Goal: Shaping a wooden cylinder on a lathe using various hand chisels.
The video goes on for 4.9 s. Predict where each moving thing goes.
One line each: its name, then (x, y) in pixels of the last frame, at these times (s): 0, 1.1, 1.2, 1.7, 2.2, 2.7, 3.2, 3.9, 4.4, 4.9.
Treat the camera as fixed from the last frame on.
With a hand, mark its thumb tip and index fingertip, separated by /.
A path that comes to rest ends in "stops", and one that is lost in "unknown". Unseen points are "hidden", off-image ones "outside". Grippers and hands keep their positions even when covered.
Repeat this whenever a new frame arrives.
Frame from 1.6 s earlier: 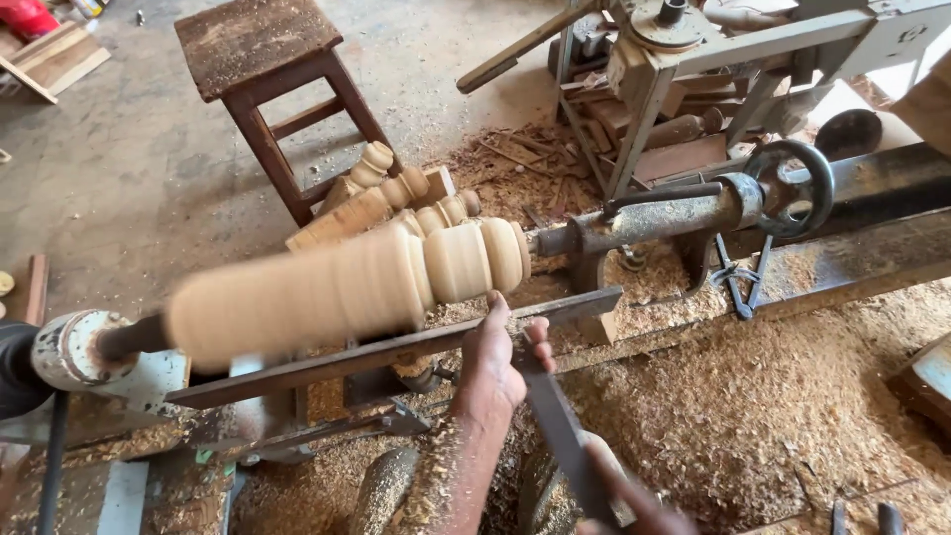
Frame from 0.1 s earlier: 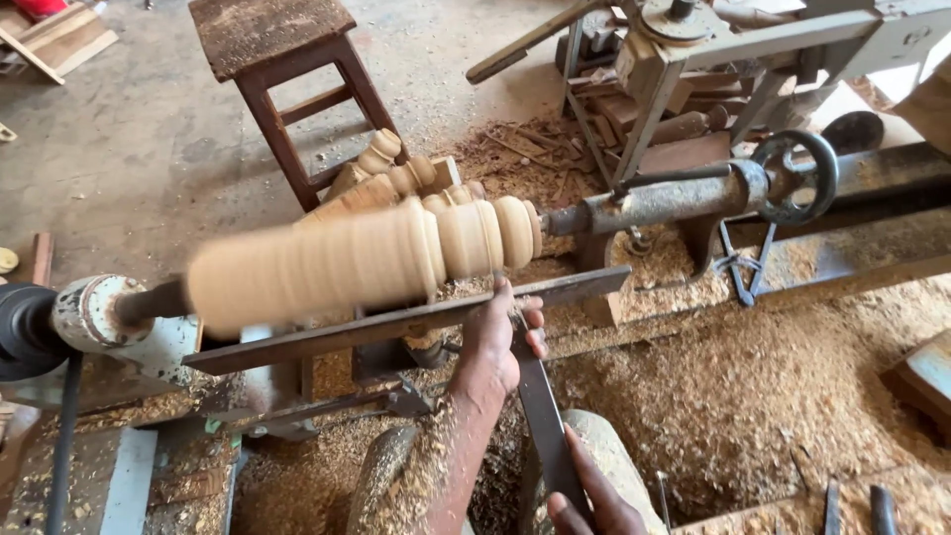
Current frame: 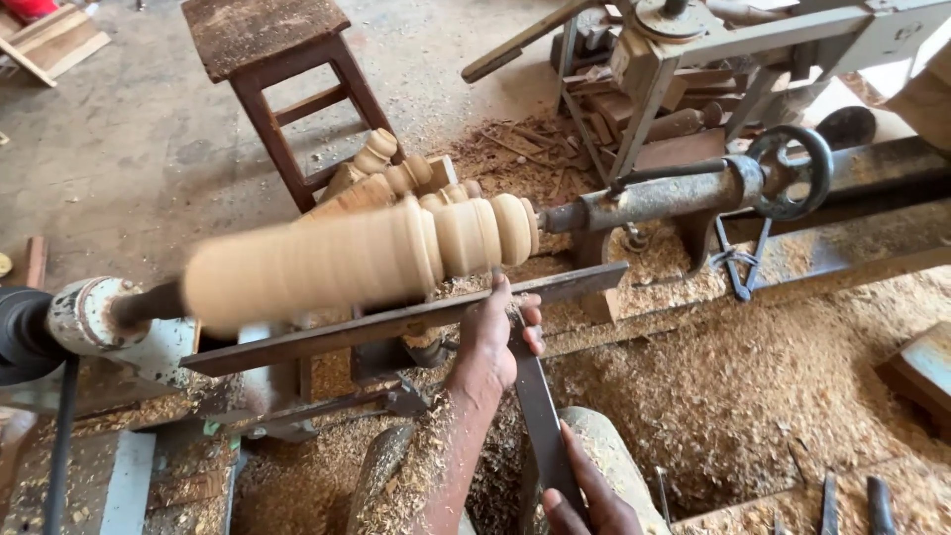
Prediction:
narrow flat steel chisel: (544, 424) outside outside outside stops
wide flat dark chisel: hidden outside outside outside outside (625, 479) (549, 425) (503, 399) (533, 391) (519, 382)
left hand: (496, 274)/(534, 298) (522, 479)/(527, 449) (515, 514)/(522, 502) (499, 522)/outside outside (611, 379)/(623, 398) (505, 300)/(529, 319) (478, 259)/(509, 289) (474, 259)/(501, 274) (471, 263)/(498, 275)
right hand: (550, 485)/(568, 424) outside outside outside (823, 528)/(826, 524) (669, 514)/(688, 440) (563, 451)/(560, 396) (499, 425)/(517, 382) (541, 416)/(546, 371) (524, 404)/(535, 366)

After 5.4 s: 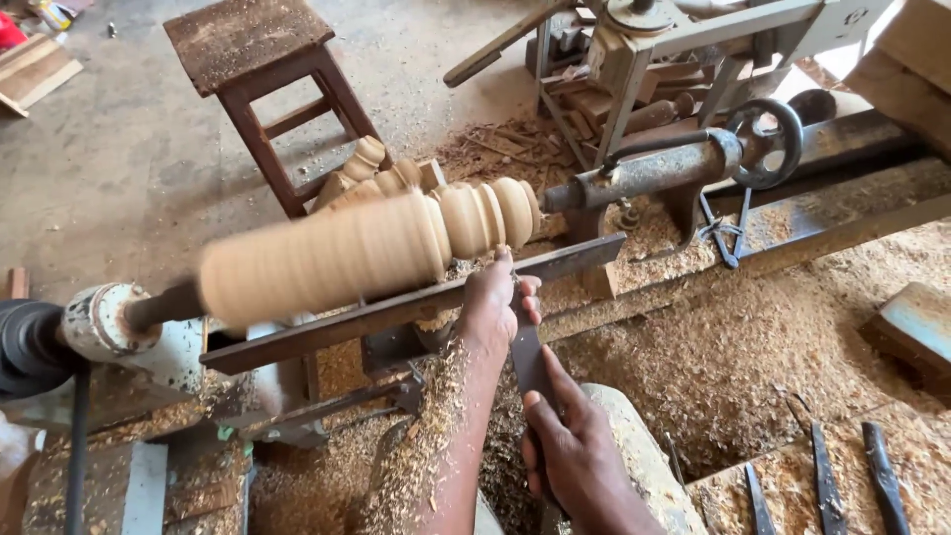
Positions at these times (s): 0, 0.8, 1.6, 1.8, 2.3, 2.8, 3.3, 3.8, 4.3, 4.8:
wide flat dark chisel: (529, 361) (537, 353) (533, 342) (530, 347) (544, 342) (564, 344) (551, 349) (546, 351) (559, 345) (532, 358)
left hand: (501, 244)/(527, 272) (495, 246)/(512, 262) (493, 238)/(510, 249) (499, 237)/(510, 250) (480, 260)/(504, 270) (487, 248)/(519, 264) (477, 241)/(504, 255) (493, 242)/(522, 265) (473, 247)/(504, 261) (492, 243)/(513, 261)
right hand: (527, 393)/(547, 350) (532, 378)/(543, 337) (529, 364)/(547, 327) (526, 370)/(544, 330) (548, 362)/(547, 327) (571, 369)/(572, 328) (558, 375)/(558, 339) (553, 382)/(562, 338) (571, 370)/(568, 329) (528, 386)/(546, 349)

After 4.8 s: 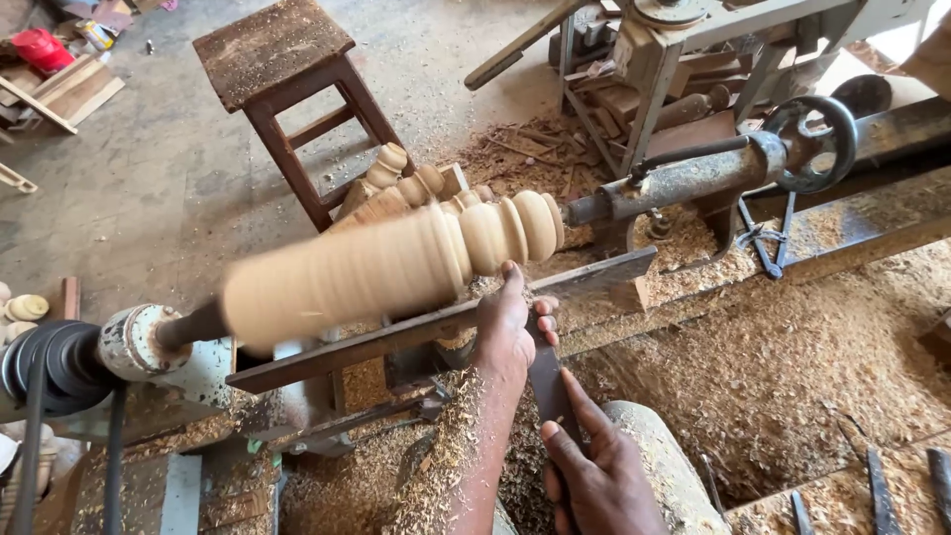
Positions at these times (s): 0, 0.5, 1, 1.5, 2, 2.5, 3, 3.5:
wide flat dark chisel: (548, 386) (565, 377) (536, 383) (598, 364) (586, 369) (563, 387) (578, 385) (599, 365)
right hand: (543, 421)/(563, 378) (566, 412)/(576, 364) (527, 423)/(555, 372) (617, 405)/(606, 356) (609, 416)/(605, 361) (586, 439)/(584, 381) (595, 432)/(590, 376) (624, 400)/(614, 350)

